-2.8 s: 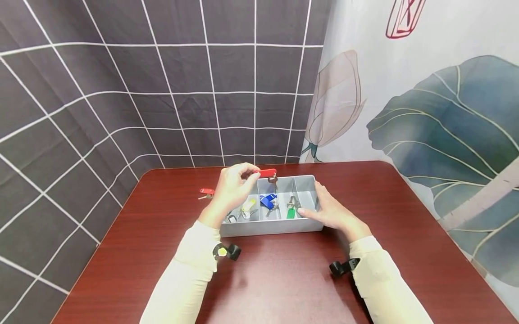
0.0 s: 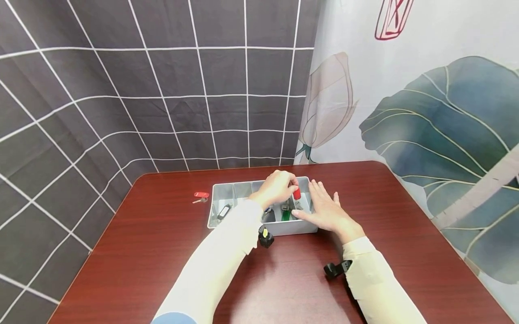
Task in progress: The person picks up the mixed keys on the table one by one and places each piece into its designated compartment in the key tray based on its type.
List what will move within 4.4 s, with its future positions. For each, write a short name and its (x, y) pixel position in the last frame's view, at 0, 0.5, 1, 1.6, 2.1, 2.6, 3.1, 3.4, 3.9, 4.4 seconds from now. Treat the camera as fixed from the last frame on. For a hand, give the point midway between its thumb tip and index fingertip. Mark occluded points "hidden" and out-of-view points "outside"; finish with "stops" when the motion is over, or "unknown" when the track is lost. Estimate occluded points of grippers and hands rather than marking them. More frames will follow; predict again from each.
left hand: (301, 187) (298, 184) (278, 178) (230, 173) (206, 178) (199, 187) (203, 194) (206, 197) (204, 200) (201, 207)

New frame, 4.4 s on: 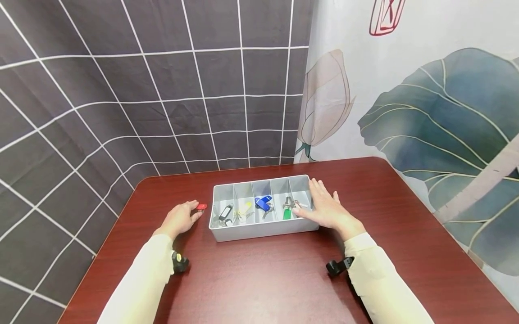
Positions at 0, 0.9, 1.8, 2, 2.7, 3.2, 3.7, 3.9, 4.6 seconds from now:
key with red tag: (201, 207) (198, 213) (199, 213) (199, 213) (197, 214) (196, 212) (195, 211) (195, 211) (191, 198)
left hand: (202, 208) (198, 214) (195, 215) (195, 216) (194, 221) (193, 215) (192, 212) (192, 210) (186, 198)

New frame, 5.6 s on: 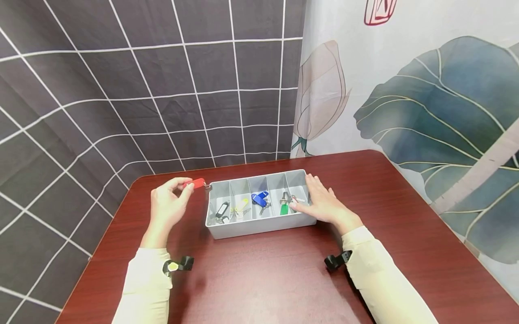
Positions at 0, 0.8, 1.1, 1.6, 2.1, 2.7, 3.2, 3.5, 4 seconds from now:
key with red tag: (198, 184) (233, 175) (243, 174) (268, 172) (286, 176) (295, 177) (297, 182) (297, 186) (301, 201)
left hand: (193, 182) (228, 172) (240, 171) (266, 167) (286, 171) (295, 171) (298, 176) (300, 180) unknown

